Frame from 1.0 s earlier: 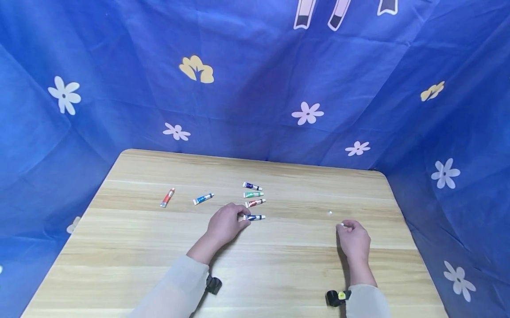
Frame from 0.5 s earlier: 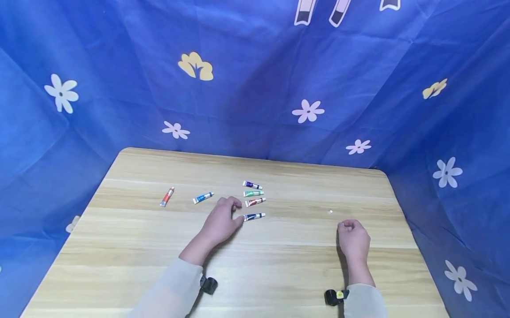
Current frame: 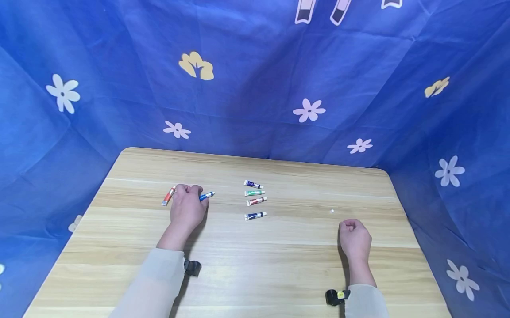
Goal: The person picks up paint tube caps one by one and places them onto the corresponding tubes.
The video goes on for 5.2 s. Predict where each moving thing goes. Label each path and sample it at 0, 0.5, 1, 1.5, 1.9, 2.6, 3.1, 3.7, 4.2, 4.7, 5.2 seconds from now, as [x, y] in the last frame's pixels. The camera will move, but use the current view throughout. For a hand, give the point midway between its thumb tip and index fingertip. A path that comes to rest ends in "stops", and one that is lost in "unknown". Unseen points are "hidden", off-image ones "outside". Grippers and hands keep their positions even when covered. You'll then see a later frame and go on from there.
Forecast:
light blue paint tube: [204, 196] [207, 203] [226, 227] [247, 256] [248, 259] [250, 261] [250, 258] [252, 263] [252, 250] [253, 235] [254, 233]
small white tube cap: hidden hidden hidden [267, 252] [264, 257] [266, 260] [265, 256] [266, 262] [265, 250] [264, 233] [265, 232]
left hand: [190, 195] [192, 206] [214, 231] [234, 259] [237, 262] [239, 265] [238, 262] [242, 267] [239, 255] [239, 239] [239, 235]
right hand: [332, 225] [332, 225] [306, 228] [253, 255] [248, 260] [253, 257] [249, 259] [252, 265] [256, 256] [311, 222] [321, 213]

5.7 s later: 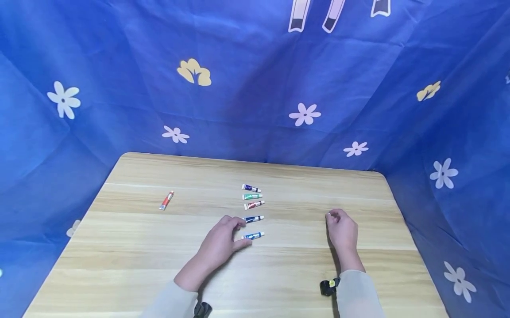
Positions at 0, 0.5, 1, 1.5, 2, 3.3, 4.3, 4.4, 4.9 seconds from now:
orange paint tube: [167, 201] [167, 201] [167, 200] [168, 204] [187, 211] [244, 261] [246, 263] [247, 263] [253, 269]
small white tube cap: [329, 214] [320, 221] [309, 230] [295, 242] [287, 246] [260, 259] [261, 261] [262, 261] [266, 268]
left hand: [233, 234] [191, 212] [153, 200] [154, 205] [174, 214] [231, 266] [234, 268] [235, 269] [242, 272]
right hand: [316, 214] [319, 215] [301, 223] [281, 244] [274, 247] [247, 261] [246, 263] [246, 264] [254, 271]

